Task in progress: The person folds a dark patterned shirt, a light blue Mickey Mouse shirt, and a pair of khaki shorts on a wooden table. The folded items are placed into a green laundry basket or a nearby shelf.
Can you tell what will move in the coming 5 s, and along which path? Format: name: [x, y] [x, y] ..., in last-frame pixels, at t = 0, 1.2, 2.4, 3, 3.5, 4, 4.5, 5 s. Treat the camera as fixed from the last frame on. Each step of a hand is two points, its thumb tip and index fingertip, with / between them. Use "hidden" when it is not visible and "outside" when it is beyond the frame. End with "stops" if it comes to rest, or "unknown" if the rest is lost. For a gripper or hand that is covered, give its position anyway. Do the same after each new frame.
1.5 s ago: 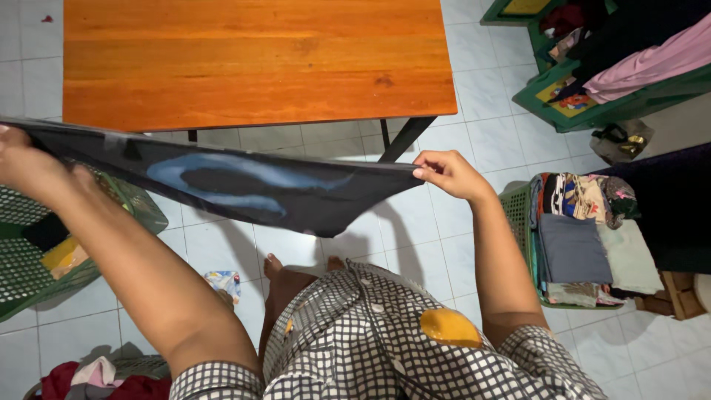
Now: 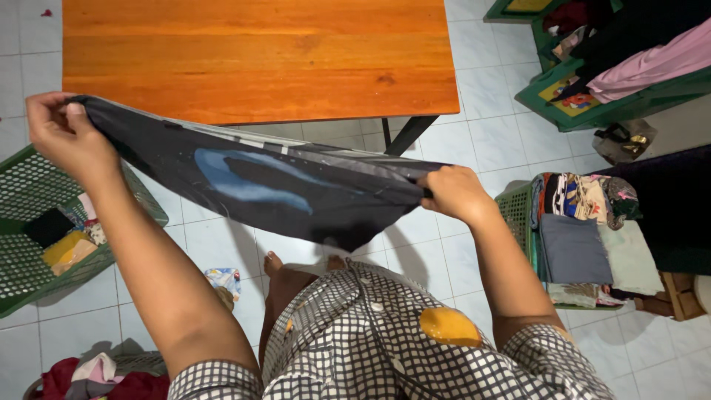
dark shirt with blue swirl pattern: [267, 187] [274, 174] [252, 22] outside [266, 45] [263, 39] outside outside
left hand: [76, 115]/[72, 105] [44, 132]/[46, 132] outside outside [181, 61]/[152, 60] [176, 44]/[179, 51] outside outside
right hand: [426, 204]/[424, 189] [463, 151]/[474, 152] outside outside [356, 37]/[377, 35] [361, 25]/[361, 28] outside outside

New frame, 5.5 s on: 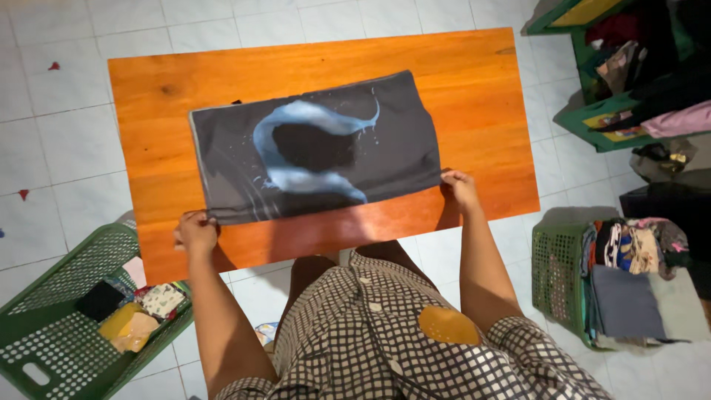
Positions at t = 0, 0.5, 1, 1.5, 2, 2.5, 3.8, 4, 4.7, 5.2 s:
dark shirt with blue swirl pattern: [317, 150] [306, 158] [301, 159] [302, 157] [306, 156] [301, 160] [308, 159] [303, 165] [315, 163] [328, 164]
left hand: [214, 216]/[207, 214] [343, 128]/[340, 117] [422, 128]/[412, 110] [413, 128]/[407, 121] [413, 138]/[404, 124] [399, 124]/[395, 126] [432, 102]/[429, 77] [367, 114]/[359, 99] [243, 216]/[222, 220] [183, 181]/[184, 173]
right hand: [441, 173]/[441, 175] [410, 176]/[411, 165] [410, 197]/[409, 188] [421, 198]/[423, 194] [429, 197]/[434, 191] [428, 197]/[432, 190] [422, 188]/[424, 186] [420, 181]/[424, 184] [447, 150]/[443, 157] [502, 130]/[498, 128]

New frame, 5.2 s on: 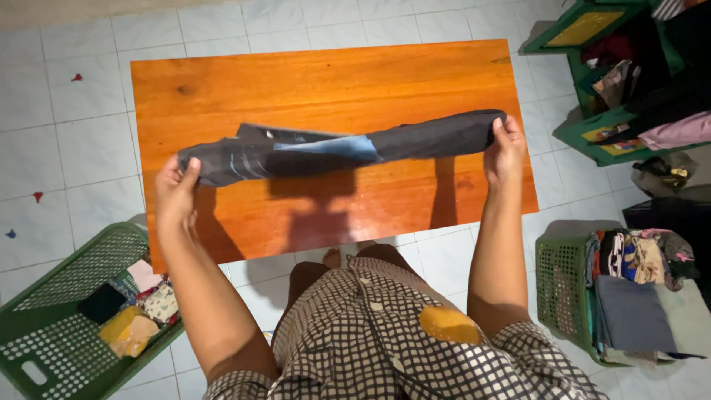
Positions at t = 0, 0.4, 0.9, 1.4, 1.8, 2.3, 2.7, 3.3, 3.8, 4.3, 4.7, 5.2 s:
dark shirt with blue swirl pattern: [333, 150] [338, 161] [340, 60] [337, 166] [337, 166] [339, 170] [330, 170] [307, 173] [294, 170] [276, 174] stops
left hand: [197, 163]/[198, 157] [184, 142]/[171, 134] [167, 105]/[129, 74] [239, 207]/[224, 201] [253, 218]/[231, 217] [244, 228]/[232, 227] [291, 191]/[290, 193] [329, 197]/[322, 188] [291, 177]/[307, 174] [253, 204]/[244, 200] [243, 197]/[229, 196] [252, 174]/[253, 175]
right hand: [498, 120]/[495, 118] [516, 103]/[516, 102] [543, 66]/[541, 66] [452, 167]/[449, 171] [437, 178]/[452, 174] [447, 196]/[460, 189] [419, 168]/[427, 162] [378, 198]/[392, 186] [331, 192]/[330, 173] [302, 200]/[309, 184] [305, 183]/[314, 174] [304, 160]/[302, 163]

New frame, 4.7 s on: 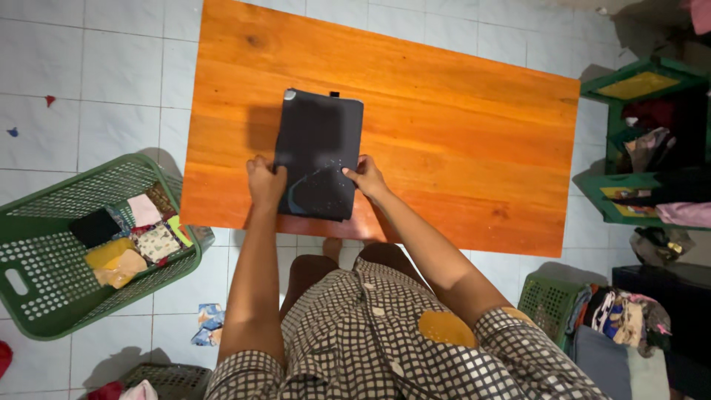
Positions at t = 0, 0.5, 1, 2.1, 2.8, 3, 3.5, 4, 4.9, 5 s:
dark shirt with blue swirl pattern: [319, 153] [324, 154] [333, 149] [351, 178] [261, 258] [219, 290] [173, 270] [169, 229] [163, 247] [163, 247]
left hand: [281, 165]/[267, 161] [296, 145]/[294, 145] [307, 189]/[302, 182] [328, 200]/[310, 207] [254, 286]/[240, 275] [202, 320]/[194, 308] [173, 290]/[170, 290] [170, 246]/[161, 260] [243, 336]/[248, 346] [245, 335]/[254, 351]
right hand: [345, 168]/[356, 161] [353, 146]/[349, 148] [375, 165]/[374, 165] [375, 155]/[376, 157] [261, 223]/[265, 221] [218, 253]/[228, 253] [162, 249]/[162, 240] [167, 211]/[165, 201] [189, 318]/[185, 317] [201, 321]/[197, 319]

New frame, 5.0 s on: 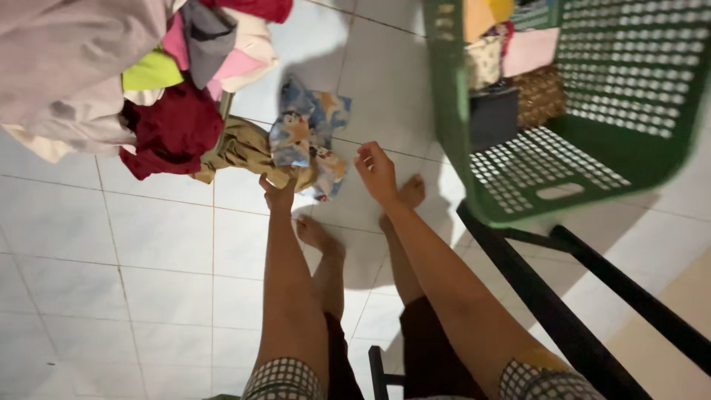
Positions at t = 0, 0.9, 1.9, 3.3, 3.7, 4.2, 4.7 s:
light blue Mickey Mouse shirt: [309, 136] [375, 176] outside outside outside outside outside
khaki shorts: [247, 151] [344, 157] [589, 387] outside stops
left hand: [296, 174]/[262, 174] [348, 197]/[338, 177] unknown
right hand: [358, 158]/[361, 152] [385, 175]/[399, 172] unknown

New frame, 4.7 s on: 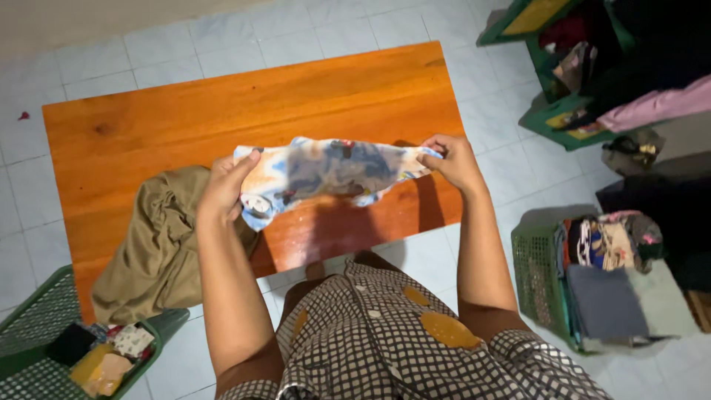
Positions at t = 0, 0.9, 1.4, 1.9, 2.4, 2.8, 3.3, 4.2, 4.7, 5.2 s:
light blue Mickey Mouse shirt: [328, 172] [334, 137] [334, 159] [333, 158] [318, 159] [307, 163] [310, 161] [311, 160] [322, 159] [326, 160]
left hand: [255, 156]/[264, 160] [283, 210]/[297, 202] [312, 238]/[314, 219] [294, 208]/[287, 198] [331, 162]/[331, 159] [331, 160]/[334, 159] [341, 164]/[343, 170] [324, 169]/[331, 170] [355, 179]/[356, 169] [391, 184]/[390, 174]
right hand: [419, 158]/[423, 153] [416, 147]/[412, 136] [405, 182]/[400, 170] [402, 160]/[402, 158] [371, 143]/[373, 134] [377, 130]/[382, 118] [373, 126]/[369, 119] [362, 124]/[364, 115] [392, 116]/[379, 116] [385, 126]/[383, 119]

